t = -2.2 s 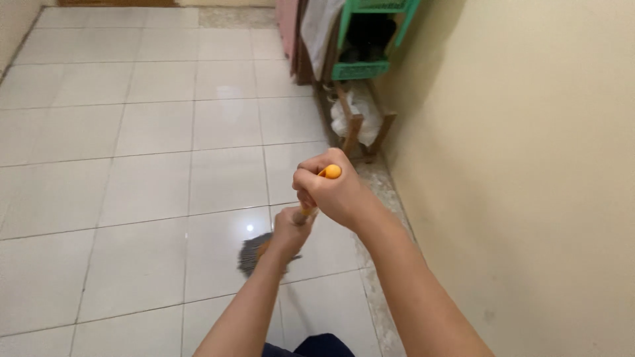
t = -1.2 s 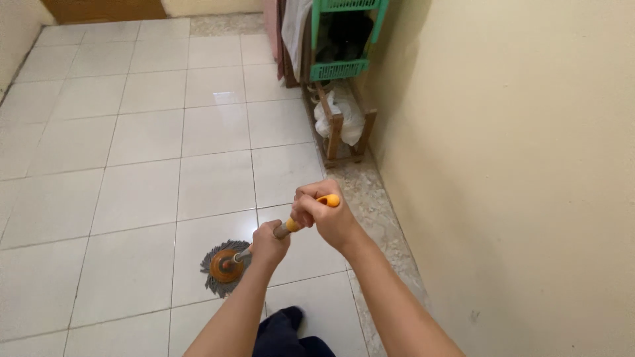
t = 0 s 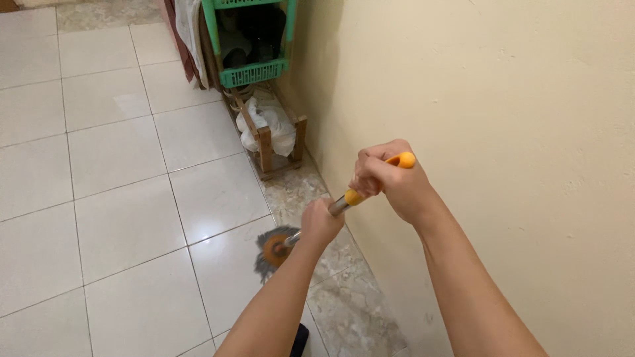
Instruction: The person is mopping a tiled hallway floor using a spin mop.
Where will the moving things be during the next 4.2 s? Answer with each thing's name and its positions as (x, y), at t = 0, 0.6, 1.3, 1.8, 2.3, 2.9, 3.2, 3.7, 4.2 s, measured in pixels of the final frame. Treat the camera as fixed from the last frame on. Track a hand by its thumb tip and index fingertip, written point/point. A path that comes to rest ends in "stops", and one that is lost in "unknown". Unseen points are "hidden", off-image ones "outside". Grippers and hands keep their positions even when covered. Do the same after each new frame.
spin mop with orange handle and grey head: (333, 209) (348, 189) (368, 234) (294, 287) (334, 288) (402, 285) (413, 290) (433, 325) outside
left hand: (342, 208)/(337, 212) (357, 193)/(353, 191) (386, 230)/(368, 237) (308, 272)/(299, 274) (349, 271)/(338, 276) (415, 295)/(394, 276) (426, 289)/(415, 277) (441, 329)/(430, 321) outside
right hand: (364, 169)/(377, 187) (371, 182)/(385, 196) (388, 216)/(405, 232) (323, 250)/(338, 274) (367, 293)/(383, 321) (450, 279)/(452, 304) (460, 264)/(458, 287) (496, 345)/outside outside

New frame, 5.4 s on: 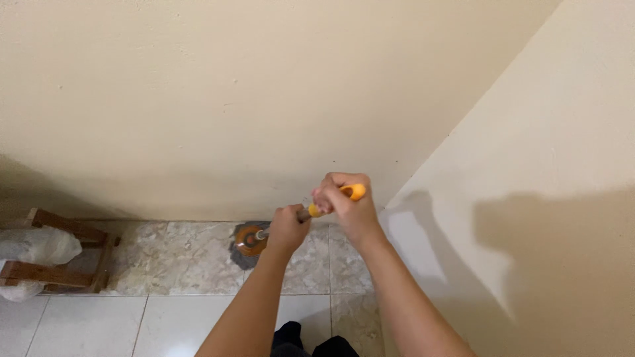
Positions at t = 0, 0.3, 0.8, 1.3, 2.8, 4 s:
spin mop with orange handle and grey head: (300, 216) (318, 219) (390, 235) (336, 235) (384, 278) (307, 285)
left hand: (311, 216)/(303, 219) (326, 219)/(321, 220) (398, 236)/(396, 238) (343, 228)/(338, 232) (408, 269)/(404, 265) (317, 267)/(305, 269)
right hand: (323, 188)/(329, 208) (350, 192)/(357, 211) (405, 213)/(416, 231) (342, 216)/(350, 235) (410, 296)/(433, 312) (329, 284)/(344, 302)

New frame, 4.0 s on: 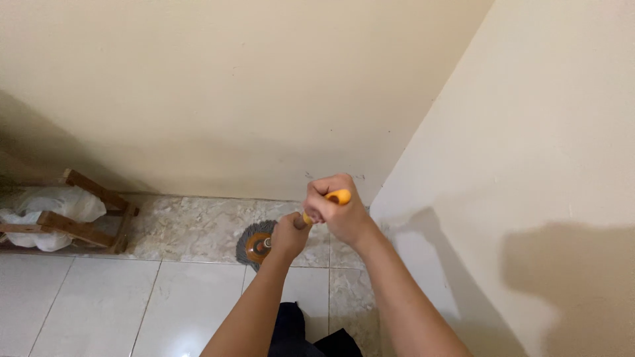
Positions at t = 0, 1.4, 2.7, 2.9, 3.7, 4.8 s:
spin mop with orange handle and grey head: (298, 224) (324, 262) (309, 301) (352, 309) (331, 311) (380, 354)
left hand: (311, 223)/(300, 225) (333, 253)/(329, 258) (327, 282)/(319, 269) (369, 290)/(364, 280) (345, 294)/(339, 289) (394, 329)/(390, 321)
right hand: (310, 201)/(321, 215) (342, 258)/(356, 276) (314, 307)/(325, 328) (360, 315)/(370, 341) (356, 314)/(358, 339) outside

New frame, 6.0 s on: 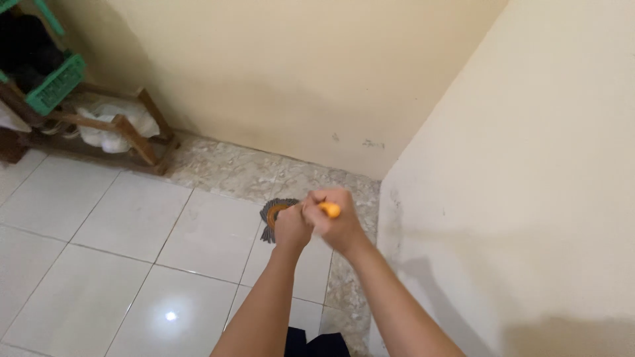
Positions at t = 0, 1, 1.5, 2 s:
spin mop with orange handle and grey head: (298, 213) (289, 194) (286, 160) (309, 147)
left hand: (314, 210)/(309, 210) (309, 195)/(303, 200) (305, 154)/(281, 168) (329, 158)/(324, 152)
right hand: (309, 210)/(313, 220) (289, 173)/(296, 186) (278, 95)/(283, 111) (306, 134)/(307, 141)

